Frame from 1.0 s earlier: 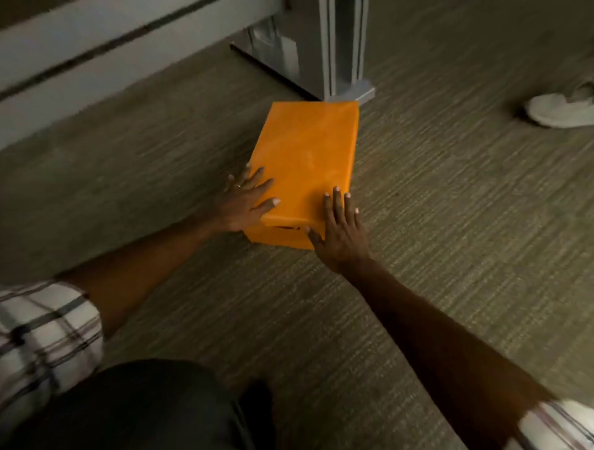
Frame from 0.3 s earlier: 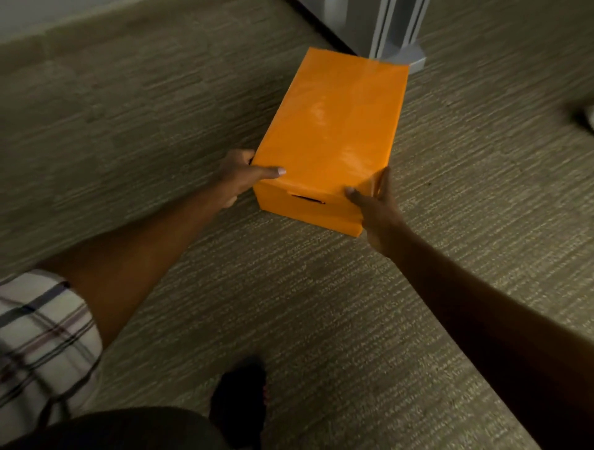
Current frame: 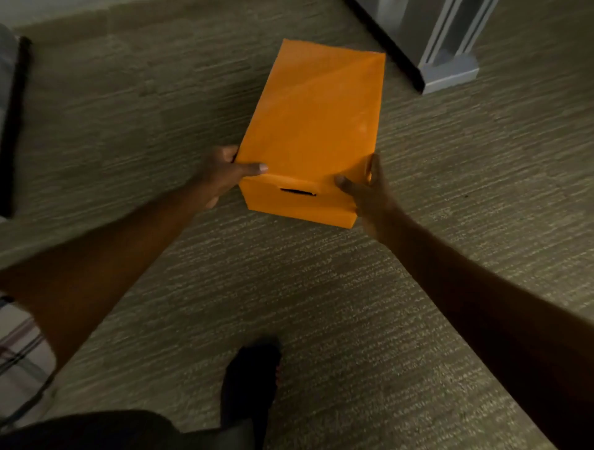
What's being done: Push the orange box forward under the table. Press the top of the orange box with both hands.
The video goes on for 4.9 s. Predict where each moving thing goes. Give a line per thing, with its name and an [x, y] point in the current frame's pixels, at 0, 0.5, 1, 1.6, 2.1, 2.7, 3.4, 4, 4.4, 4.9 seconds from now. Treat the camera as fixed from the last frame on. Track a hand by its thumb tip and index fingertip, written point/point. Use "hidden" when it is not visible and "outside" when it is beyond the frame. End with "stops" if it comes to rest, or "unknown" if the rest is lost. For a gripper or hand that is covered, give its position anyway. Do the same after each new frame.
orange box: [314, 128] [199, 159] [181, 162] [182, 164] [180, 162] [114, 177] outside outside outside outside
left hand: [265, 167]/[259, 154] [156, 214]/[148, 195] [149, 229]/[134, 197] [152, 227]/[142, 201] [137, 220]/[142, 210] [48, 228]/[57, 225] outside outside outside outside
right hand: [336, 177]/[371, 152] [235, 195]/[266, 162] [228, 205]/[251, 172] [229, 206]/[245, 187] [228, 205]/[236, 194] [160, 210]/[163, 195] [40, 235]/[42, 196] [22, 224]/[5, 196] [19, 213]/[4, 184] [16, 214]/[8, 183]

